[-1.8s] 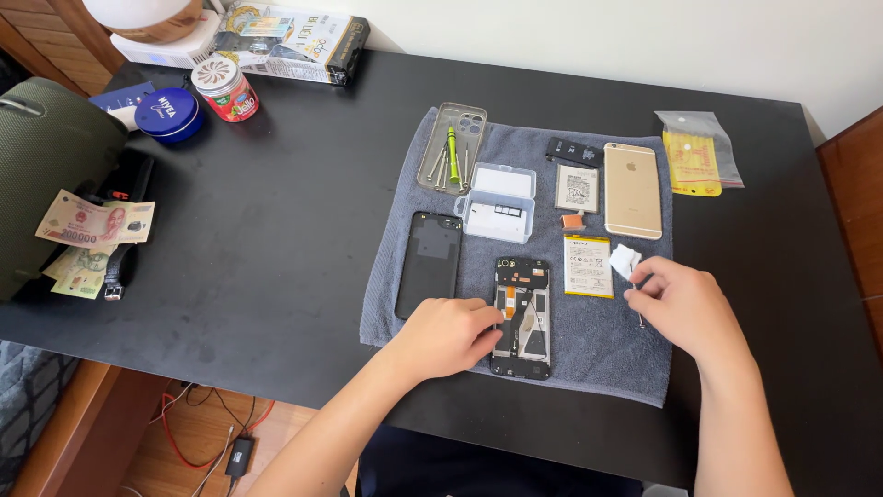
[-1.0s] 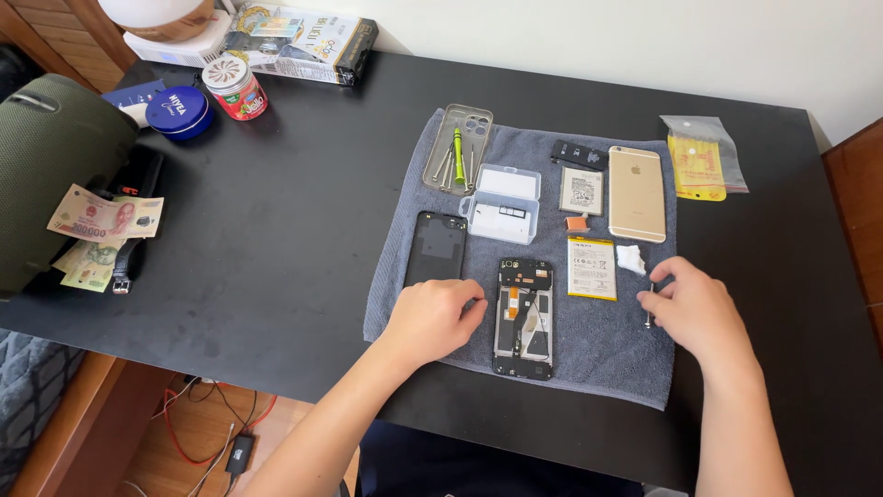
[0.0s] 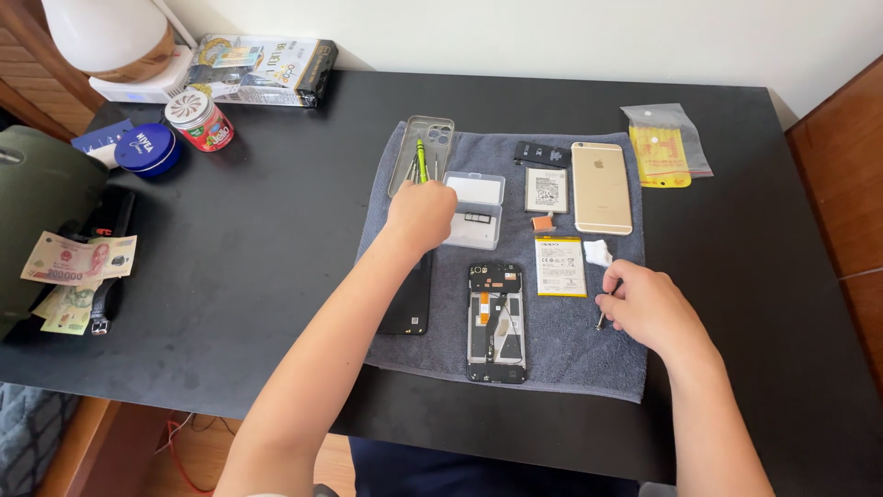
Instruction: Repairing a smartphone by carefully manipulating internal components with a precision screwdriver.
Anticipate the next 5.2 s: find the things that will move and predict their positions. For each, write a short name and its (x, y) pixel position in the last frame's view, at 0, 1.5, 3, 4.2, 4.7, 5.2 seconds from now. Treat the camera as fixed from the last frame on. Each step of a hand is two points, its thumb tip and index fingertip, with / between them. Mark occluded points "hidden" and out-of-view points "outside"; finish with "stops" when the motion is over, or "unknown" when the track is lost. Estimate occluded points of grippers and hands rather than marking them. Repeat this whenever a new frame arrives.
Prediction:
thin silver precision screwdriver: (608, 305) (609, 305) (609, 304) (608, 306) (614, 292) (576, 252)
left hand: (437, 217)/(440, 219) (432, 212)/(437, 215) (438, 217)/(441, 221) (452, 217)/(451, 212) (462, 247)/(473, 249) (482, 253)/(488, 244)
right hand: (602, 306)/(604, 299) (602, 309)/(603, 298) (602, 310)/(603, 298) (603, 311)/(603, 300) (615, 303)/(602, 296) (570, 254)/(564, 247)

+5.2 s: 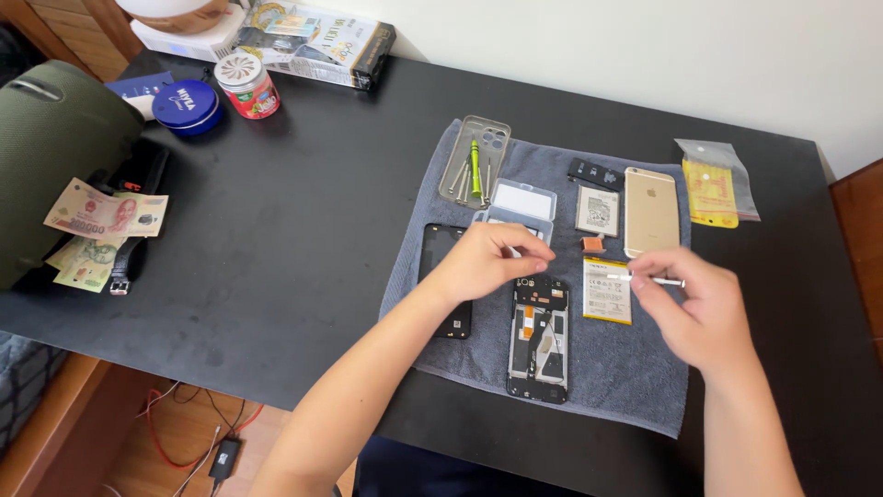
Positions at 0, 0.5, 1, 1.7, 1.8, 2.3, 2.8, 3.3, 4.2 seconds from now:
thin silver precision screwdriver: (646, 279) (622, 236) (605, 244) (608, 243) (605, 244) (589, 247) (571, 259) (541, 275) (536, 281)
left hand: (545, 266)/(553, 257) (551, 266)/(551, 261) (553, 268)/(552, 253) (552, 265)/(554, 248) (552, 266)/(553, 249) (557, 273)/(562, 257) (546, 292)/(559, 272) (523, 295)/(529, 279) (521, 294)/(525, 290)
right hand: (638, 280)/(633, 272) (624, 242)/(609, 228) (602, 248)/(594, 239) (609, 249)/(600, 239) (602, 248)/(596, 237) (587, 246)/(585, 243) (569, 263)/(576, 265) (549, 278)/(554, 282) (546, 282)/(552, 288)

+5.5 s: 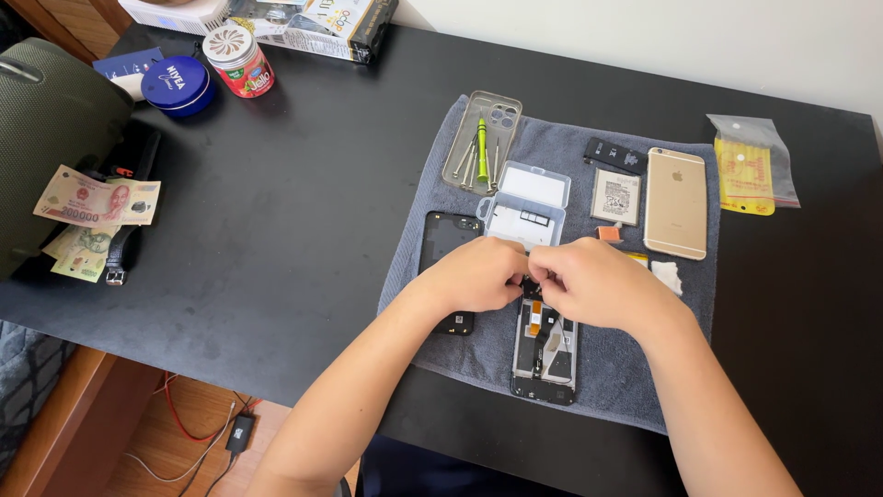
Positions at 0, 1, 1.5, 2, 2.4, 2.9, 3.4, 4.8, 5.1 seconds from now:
left hand: (519, 288)/(513, 287) (516, 291)/(507, 291) (513, 279)/(507, 280) (509, 269)/(508, 271) (508, 268)/(509, 270) (508, 265)/(511, 269) (510, 262)/(512, 266) (519, 213)/(521, 220) (529, 221)/(531, 218)
right hand: (553, 287)/(557, 291) (549, 281)/(544, 284) (544, 279)/(529, 277) (537, 282)/(529, 282) (539, 284)/(533, 286) (538, 282)/(528, 286) (542, 278)/(533, 281) (752, 241)/(731, 223) (751, 238)/(733, 226)

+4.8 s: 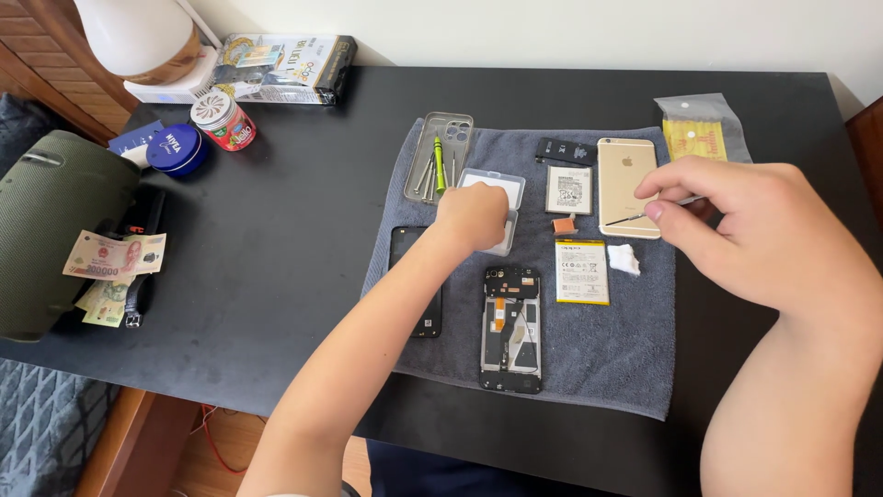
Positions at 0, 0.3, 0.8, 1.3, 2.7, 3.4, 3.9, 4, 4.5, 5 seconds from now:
thin silver precision screwdriver: (654, 211) (656, 211) (651, 212) (579, 236) (553, 244) (546, 250) (534, 261) (537, 263) hidden hidden
left hand: (484, 219)/(488, 225) (495, 225)/(499, 222) (484, 223)/(484, 218) (516, 265)/(508, 267) (519, 263)/(531, 242) (524, 270)/(523, 249) (531, 280)/(540, 246) (534, 280)/(539, 237) (544, 272)/(549, 230) (541, 273)/(543, 228)
right hand: (662, 215)/(641, 201) (661, 213)/(645, 204) (656, 212)/(639, 202) (587, 235)/(570, 234) (561, 243)/(548, 235) (550, 246)/(540, 242) (540, 254)/(552, 272) (543, 252)/(555, 270) (550, 240)/(557, 258) (548, 247)/(548, 258)

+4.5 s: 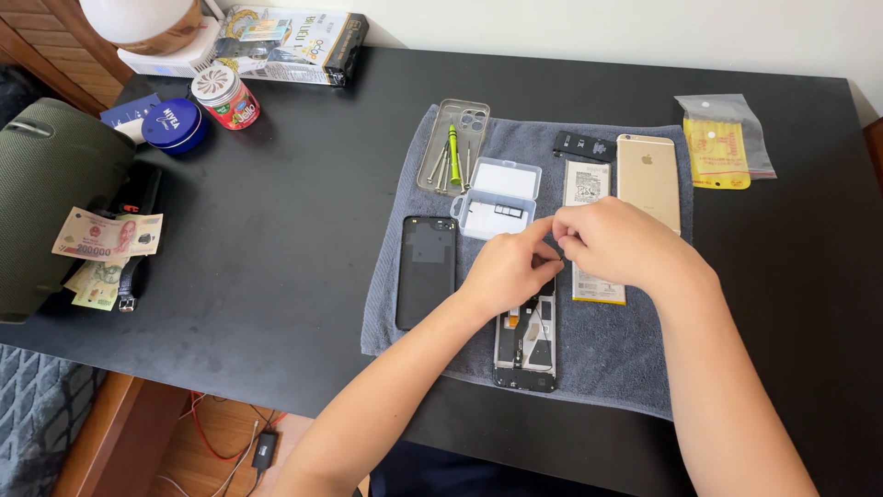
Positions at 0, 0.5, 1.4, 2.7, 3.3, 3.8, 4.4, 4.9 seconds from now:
thin silver precision screwdriver: hidden hidden (583, 249) (573, 239) (580, 231) (583, 230) (584, 236) (568, 245)
left hand: (556, 267)/(563, 224) (552, 268)/(556, 223) (554, 274)/(555, 258) (532, 263)/(530, 265) (549, 257)/(536, 252) (551, 259)/(545, 248) (550, 263)/(547, 246) (548, 266)/(551, 243)
right hand: (568, 236)/(574, 254) (564, 242)/(563, 254) (591, 240)/(583, 256) (574, 236)/(565, 243) (581, 229)/(572, 230) (581, 231)/(573, 234) (586, 234)/(575, 242) (568, 238)/(563, 251)

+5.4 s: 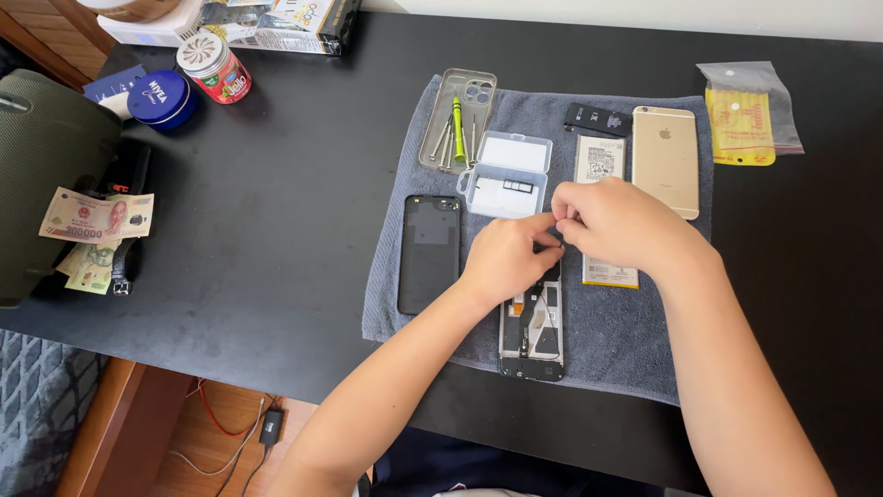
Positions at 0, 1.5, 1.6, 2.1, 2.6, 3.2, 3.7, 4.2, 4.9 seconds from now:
left hand: (556, 254)/(563, 226) (513, 222)/(528, 211) (512, 225)/(527, 218) (537, 282)/(537, 249) (532, 280)/(535, 254) stops

